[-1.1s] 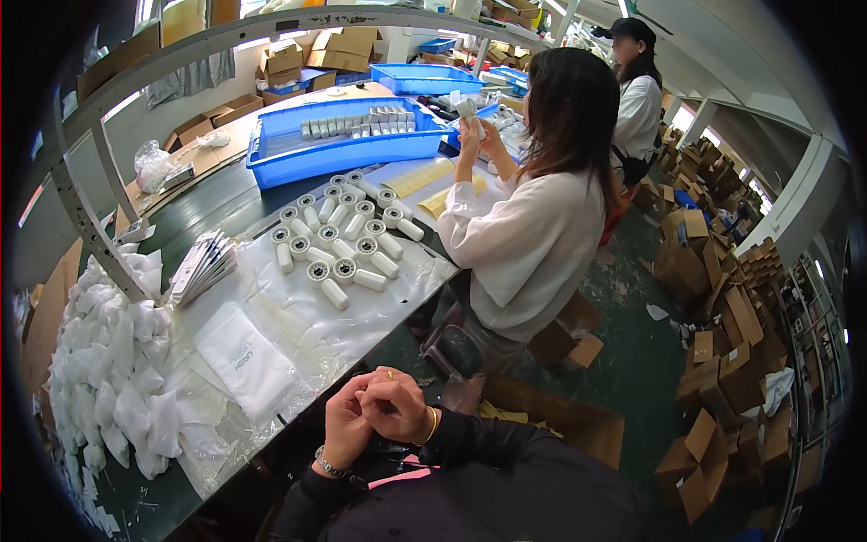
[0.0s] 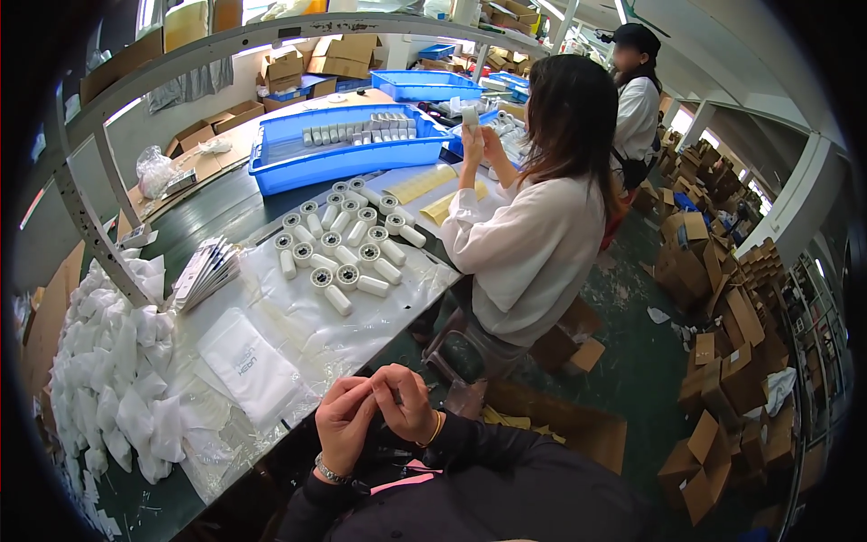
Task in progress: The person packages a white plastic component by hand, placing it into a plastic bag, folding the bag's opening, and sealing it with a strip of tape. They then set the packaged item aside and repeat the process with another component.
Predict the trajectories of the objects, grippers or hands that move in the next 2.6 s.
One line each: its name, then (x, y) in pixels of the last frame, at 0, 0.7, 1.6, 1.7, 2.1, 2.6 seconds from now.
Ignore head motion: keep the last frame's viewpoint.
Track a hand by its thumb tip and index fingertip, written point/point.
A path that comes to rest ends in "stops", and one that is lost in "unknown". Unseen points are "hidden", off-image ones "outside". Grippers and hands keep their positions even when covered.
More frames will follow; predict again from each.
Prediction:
right hand: (372, 383)/(376, 377) (368, 385)/(371, 374) (365, 385)/(368, 372) (365, 384)/(367, 372) (365, 385)/(367, 372) (361, 386)/(356, 372)

